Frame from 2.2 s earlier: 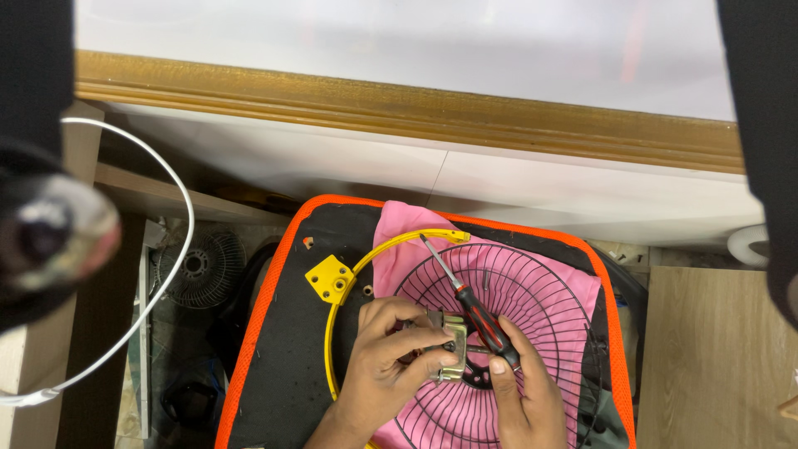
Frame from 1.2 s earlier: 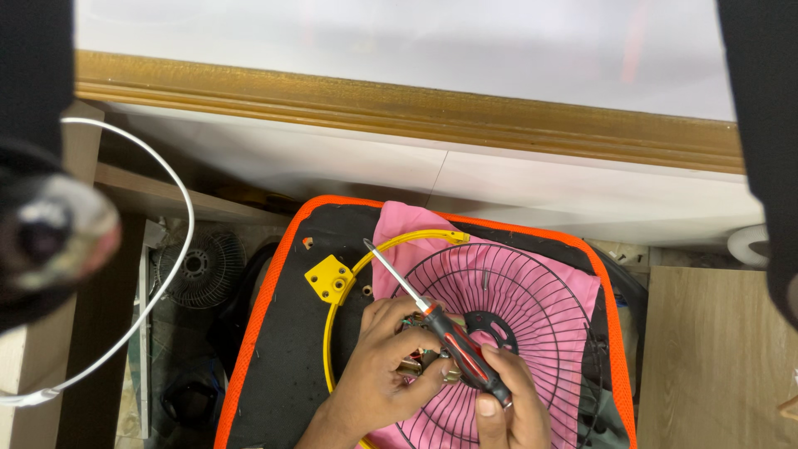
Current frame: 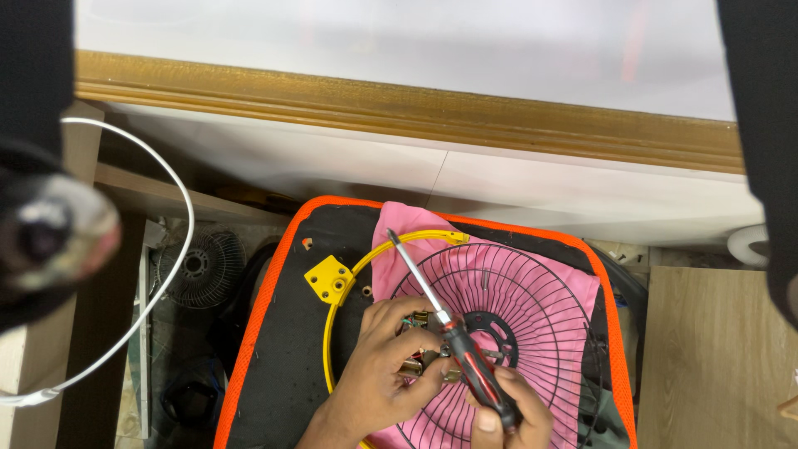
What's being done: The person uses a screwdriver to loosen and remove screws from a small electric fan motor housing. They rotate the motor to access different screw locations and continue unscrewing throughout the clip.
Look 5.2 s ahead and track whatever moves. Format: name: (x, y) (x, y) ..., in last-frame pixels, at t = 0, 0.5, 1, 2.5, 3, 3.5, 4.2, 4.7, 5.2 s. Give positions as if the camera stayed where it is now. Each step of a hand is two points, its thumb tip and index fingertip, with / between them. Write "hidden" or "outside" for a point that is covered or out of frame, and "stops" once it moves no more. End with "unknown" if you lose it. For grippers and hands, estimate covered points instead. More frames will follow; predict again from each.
red and black screwdriver: (458, 337) (434, 343) (454, 337) (448, 346) (450, 345) (445, 341) (453, 339) (444, 334) (452, 345)
left hand: (445, 371)/(440, 353) (442, 370)/(449, 343) (444, 367)/(442, 349) (446, 368)/(451, 339) (448, 370)/(453, 339) (443, 362)/(444, 337) (445, 360)/(446, 342) (444, 360)/(447, 335) (448, 361)/(449, 342)
right hand: (493, 403)/(510, 373) (473, 396)/(479, 362) (500, 391)/(498, 353) (485, 399)/(493, 368) (492, 401)/(497, 372) (493, 383)/(491, 358) (489, 401)/(502, 366) (478, 388)/(490, 361) (501, 412)/(511, 376)

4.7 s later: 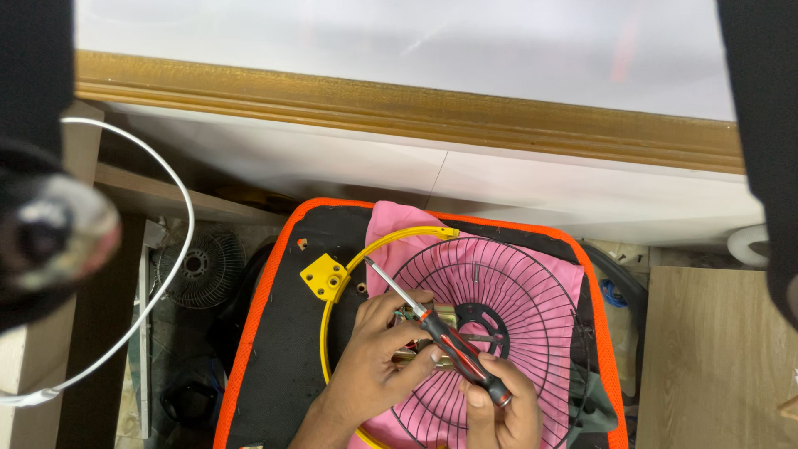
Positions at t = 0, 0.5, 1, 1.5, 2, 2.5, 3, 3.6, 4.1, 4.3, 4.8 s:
red and black screwdriver: (441, 334) (450, 346) (443, 357) (449, 362) (441, 353) (449, 341) (443, 346) (448, 342) (458, 347) (443, 352) (447, 347)
left hand: (442, 360)/(444, 335) (445, 361)/(446, 342) (445, 391)/(440, 357) (446, 392)/(443, 357) (445, 383)/(443, 345) (439, 378)/(438, 342) (431, 360)/(432, 350) (421, 364)/(429, 351) (419, 361)/(432, 349) (419, 360)/(424, 351) (437, 359)/(431, 347)
right hand: (475, 388)/(488, 361) (499, 412)/(509, 376) (493, 409)/(512, 386) (485, 421)/(500, 394) (503, 404)/(507, 376) (521, 389)/(513, 358) (511, 387)/(504, 363) (502, 402)/(503, 370) (518, 431)/(526, 387) (509, 401)/(511, 377) (507, 402)/(510, 369)

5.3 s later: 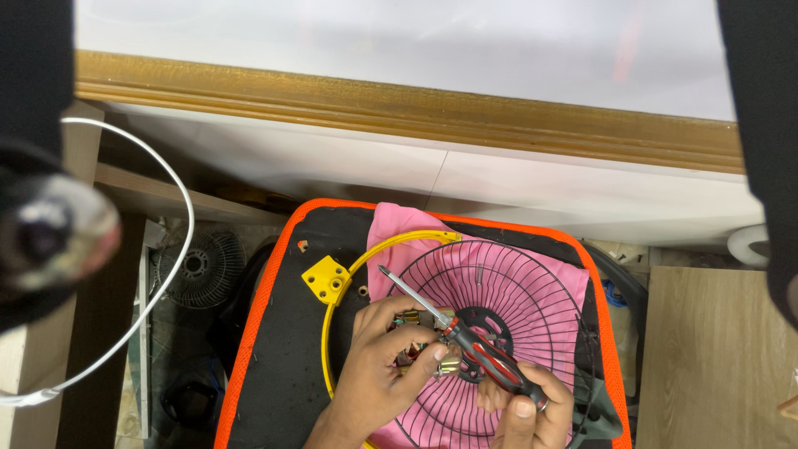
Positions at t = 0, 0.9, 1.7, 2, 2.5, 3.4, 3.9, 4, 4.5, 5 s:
red and black screwdriver: (464, 337) (467, 333) (455, 335) (453, 334) (453, 334) (460, 324) (452, 321) (452, 308) (452, 315) (456, 314)
left hand: (444, 351)/(436, 343) (446, 352)/(434, 344) (448, 354)/(431, 347) (442, 352)/(438, 337) (446, 355)/(443, 333) (462, 384)/(446, 333) (461, 382)/(454, 333) stops
right hand: (523, 401)/(525, 368) (524, 396)/(525, 365) (495, 395)/(504, 364) (493, 396)/(501, 364) (500, 414)/(513, 376) (494, 381)/(504, 348) (468, 378)/(489, 353) stops

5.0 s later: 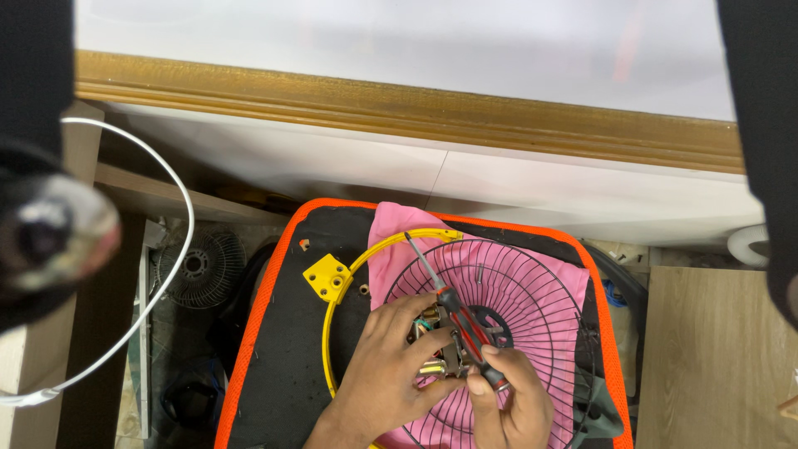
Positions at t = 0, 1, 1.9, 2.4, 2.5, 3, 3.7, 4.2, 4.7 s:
red and black screwdriver: (458, 314) (451, 318) (462, 311) (463, 305) (467, 301) (459, 325) (460, 327) (456, 327) (476, 311)
left hand: (463, 386)/(455, 333) (449, 380)/(451, 336) (461, 390)/(456, 338) (460, 388)/(456, 339) (460, 389)/(456, 337) (459, 394)/(458, 350) stops
right hand: (471, 376)/(489, 347) (452, 378)/(473, 355) (518, 358)/(509, 333) (507, 356)/(503, 330) (502, 367)/(497, 320) (519, 358)/(506, 328) (519, 364)/(507, 333) (516, 360)/(504, 331) (526, 360)/(517, 328)

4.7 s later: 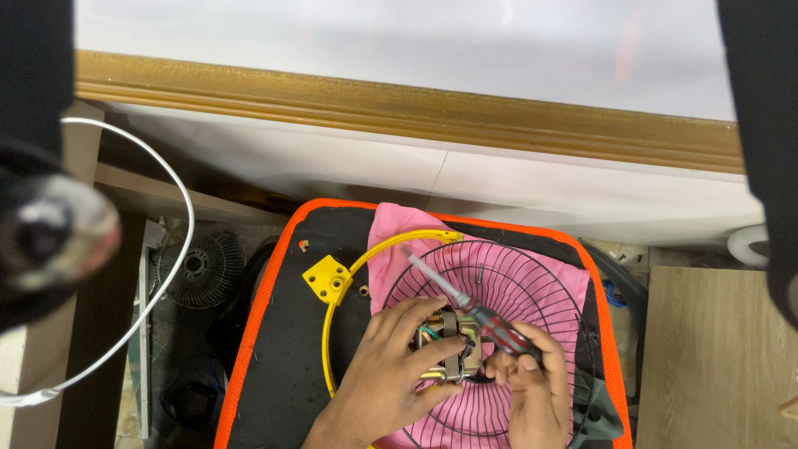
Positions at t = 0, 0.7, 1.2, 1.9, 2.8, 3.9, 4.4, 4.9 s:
red and black screwdriver: (476, 312) (468, 312) (457, 327) (458, 329) (455, 330) (461, 319) (459, 333) (460, 329)
left hand: (460, 395)/(460, 345) (459, 397)/(459, 349) (461, 396)/(458, 349) (461, 398)/(459, 350) (460, 400)/(461, 349) (459, 396)/(447, 328) (457, 395)/(444, 327) (457, 395)/(441, 320)
right hand: (527, 361)/(517, 329) (523, 361)/(511, 331) (516, 364)/(502, 335) stops

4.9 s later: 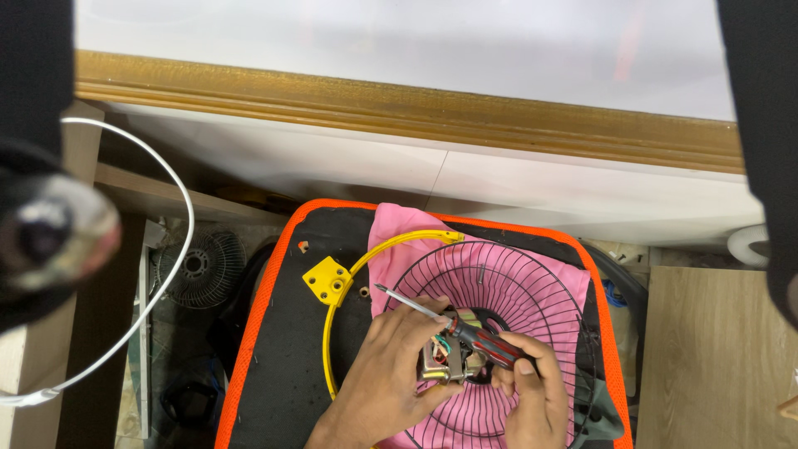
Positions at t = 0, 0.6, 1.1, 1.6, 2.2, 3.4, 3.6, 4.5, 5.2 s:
small metal fan motor: (449, 347) (451, 348) (453, 347) (454, 349) (454, 350) (430, 354) (431, 354) (429, 345) (429, 343)
red and black screwdriver: (460, 328) (458, 326) (479, 303) (524, 312) (491, 328) (497, 329) (488, 374) (466, 350) (466, 350)
left hand: (457, 395)/(442, 320) (459, 393)/(446, 316) (462, 397)/(471, 343) (464, 401)/(470, 359) (464, 400)/(470, 359) (404, 392)/(428, 354) (397, 393)/(424, 356) (391, 384)/(420, 346) (391, 381)/(421, 342)
right hand: (523, 362)/(505, 338) (526, 360)/(503, 336) (501, 353)/(505, 330) (539, 364)/(548, 336) (489, 391)/(512, 332) (498, 385)/(513, 322) (507, 411)/(504, 334) (483, 275)/(487, 267) (493, 279)/(494, 279)

